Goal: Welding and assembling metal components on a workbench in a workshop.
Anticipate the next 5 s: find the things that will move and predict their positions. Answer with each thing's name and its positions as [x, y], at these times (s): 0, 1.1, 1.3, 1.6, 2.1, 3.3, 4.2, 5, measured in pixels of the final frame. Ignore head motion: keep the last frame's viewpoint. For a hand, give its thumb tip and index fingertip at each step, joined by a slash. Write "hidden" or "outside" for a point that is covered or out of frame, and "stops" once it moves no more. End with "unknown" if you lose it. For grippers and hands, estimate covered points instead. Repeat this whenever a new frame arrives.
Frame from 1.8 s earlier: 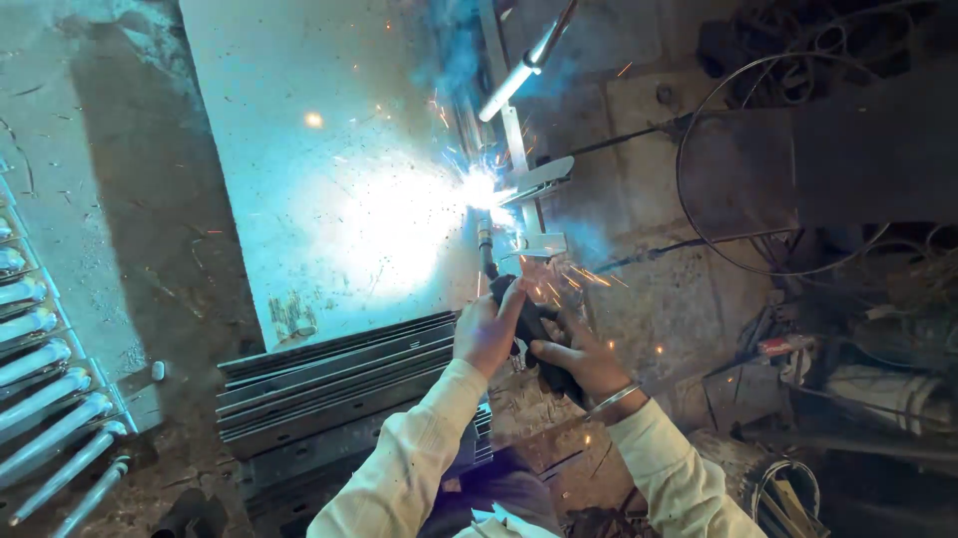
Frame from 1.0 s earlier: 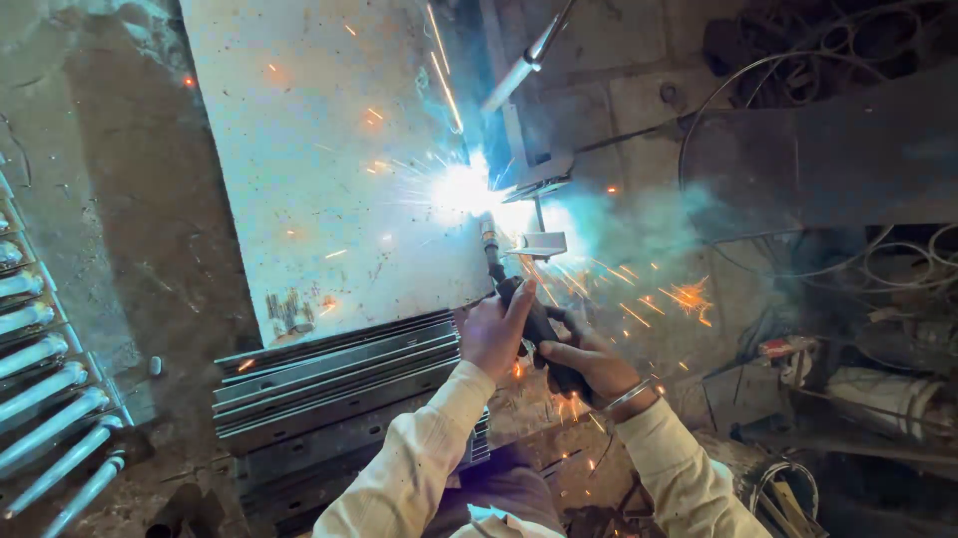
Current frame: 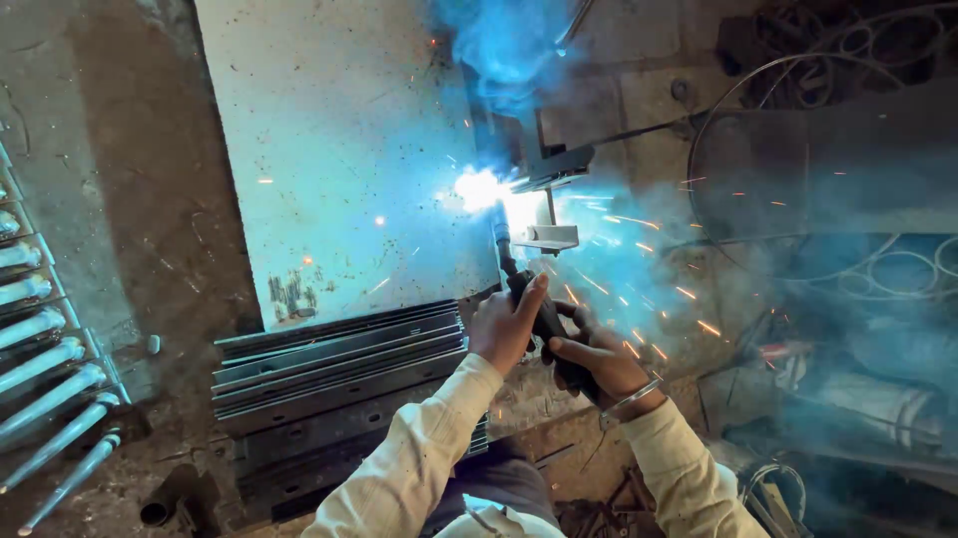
black MIG welding torch with hose: [537, 306] [543, 310] [544, 308] [550, 307] [624, 354] [599, 264] [593, 258] [594, 258]
left hand: [543, 282]/[529, 313] [550, 284]/[534, 310] [551, 284]/[539, 315] [554, 284]/[549, 309] [658, 373]/[606, 409] [602, 273]/[599, 272] stops
right hand: [554, 343]/[548, 305] [562, 342]/[554, 307] [563, 344]/[555, 308] [569, 341]/[558, 306] [653, 381]/[621, 341] [608, 271]/[597, 279] stops

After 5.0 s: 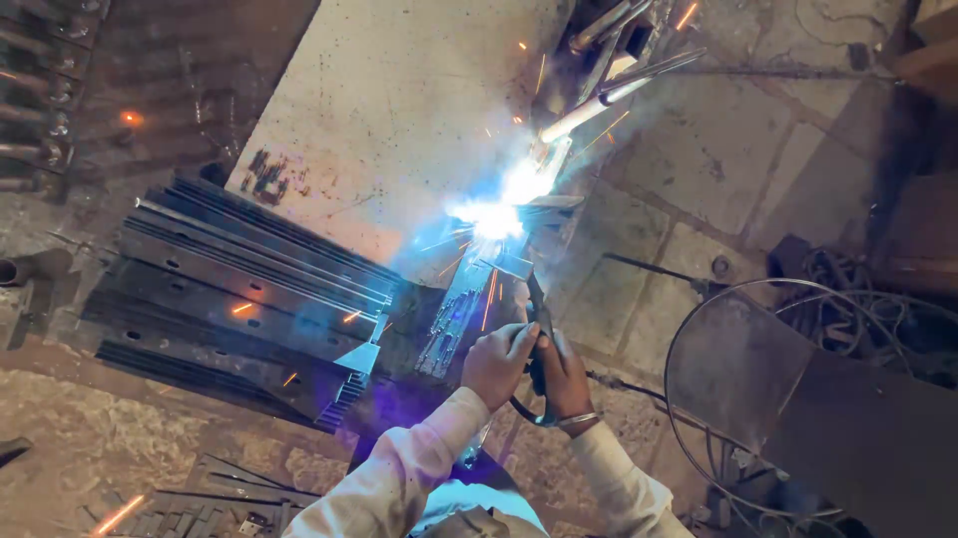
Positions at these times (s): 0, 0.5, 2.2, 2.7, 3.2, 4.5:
black MIG welding torch with hose: [539, 321] [533, 318] hidden hidden hidden [534, 56]
left hand: [536, 327]/[533, 339] [525, 323]/[526, 343] [693, 290]/[662, 281] [719, 182]/[689, 184] [676, 152]/[660, 163] [723, 19]/[707, 45]

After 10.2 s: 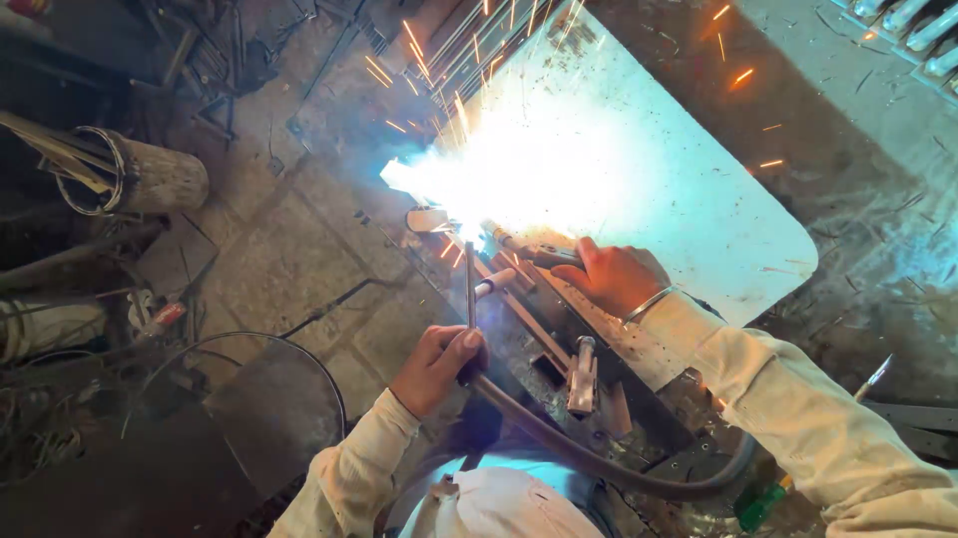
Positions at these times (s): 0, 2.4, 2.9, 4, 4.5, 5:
black MIG welding torch with hose: [560, 257] [812, 370] [753, 388] [745, 375] stops
right hand: [556, 271]/[586, 258] [790, 393]/[831, 404] [711, 437]/[749, 447] [382, 468]/[425, 443] [415, 250]/[478, 235] [402, 243]/[467, 233]

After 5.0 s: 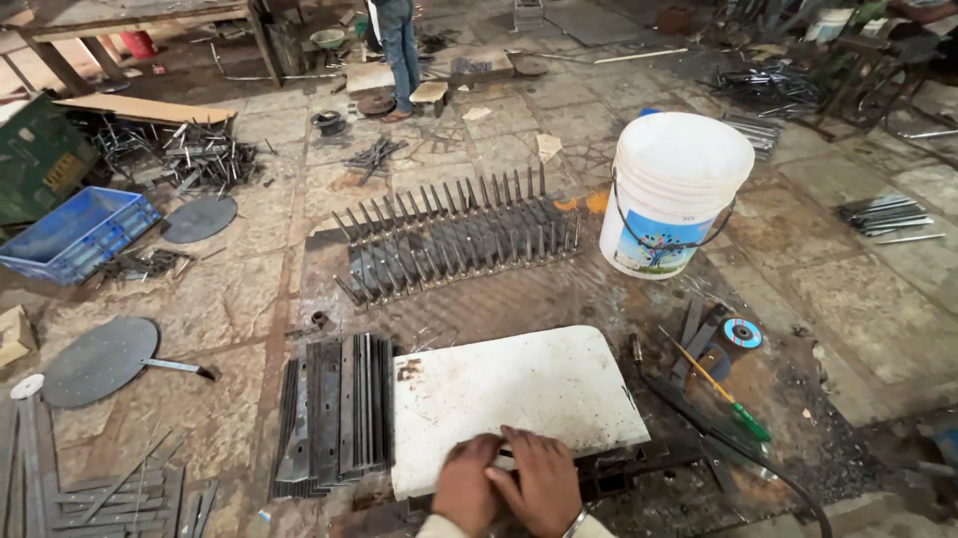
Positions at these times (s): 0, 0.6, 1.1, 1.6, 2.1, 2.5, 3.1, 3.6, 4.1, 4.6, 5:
steel sleeve clamp with flat tab: hidden hidden hidden hidden hidden hidden hidden [458, 475] [461, 475] [374, 453] outside
steel sleeve clamp with flat tab: [611, 446] [611, 446] [611, 446] [611, 446] [611, 446] [611, 446] [611, 446] [611, 446] [619, 433] [691, 395] [701, 527]
left hand: [500, 478]/[502, 446] [458, 505]/[432, 474] [462, 478]/[446, 465] [487, 480]/[479, 474] [475, 490]/[469, 486] [468, 484]/[453, 468] [473, 477]/[453, 462] [473, 475]/[451, 457] [476, 471]/[449, 459] [395, 435]/[374, 432] outside
right hand: [493, 472]/[509, 428] [499, 519]/[517, 490] [597, 415]/[599, 394] [523, 457]/[514, 447] [594, 479]/[601, 457] outside/[568, 533] [529, 496]/[534, 465] [574, 529]/[579, 511] [617, 446]/[629, 417] [678, 396]/[685, 377] [701, 491]/[701, 480]

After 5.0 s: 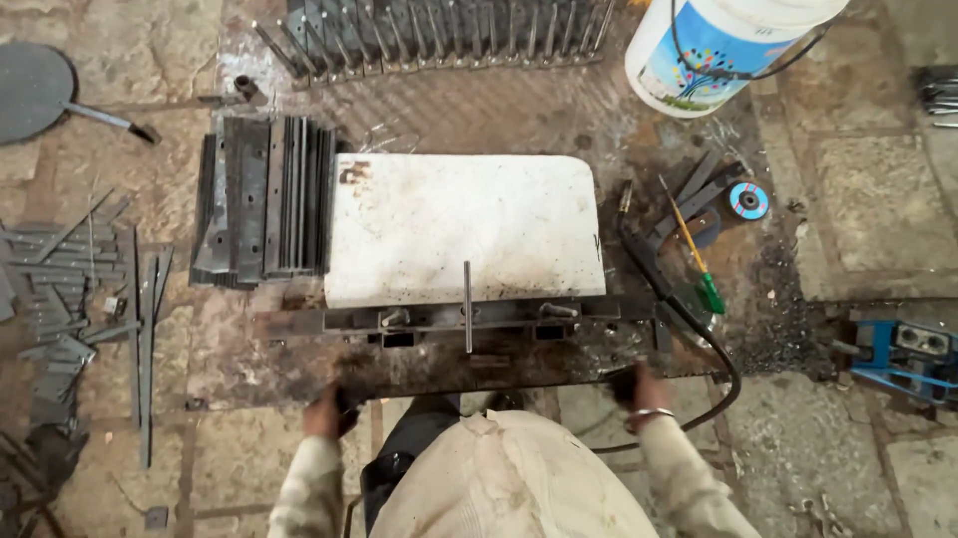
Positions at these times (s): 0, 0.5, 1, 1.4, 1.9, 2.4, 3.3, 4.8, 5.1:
flat steel bar with two welded pins: [472, 314] [472, 314] [481, 307] [483, 259] [464, 165] [450, 168] [454, 172] [450, 194] [401, 152]
steel sleeve clamp with flat tab: [344, 398] [281, 355] hidden hidden hidden hidden hidden hidden hidden
steel sleeve clamp with flat tab: [624, 384] [674, 334] hidden hidden hidden hidden hidden hidden hidden
left hand: [327, 377]/[338, 388] [271, 334]/[285, 334] [449, 307]/[447, 305] [458, 272]/[457, 275] [443, 180]/[438, 180] [395, 248]/[363, 264] [404, 248]/[383, 258] [389, 195]/[372, 203] [339, 130]/[330, 143]
right hand: [638, 357]/[642, 347] [676, 309]/[673, 315] [512, 315]/[509, 301] [502, 270]/[495, 269] [507, 177]/[515, 173] [528, 229]/[551, 229] [522, 235]/[542, 237] [530, 192]/[548, 194] [512, 120]/[529, 123]

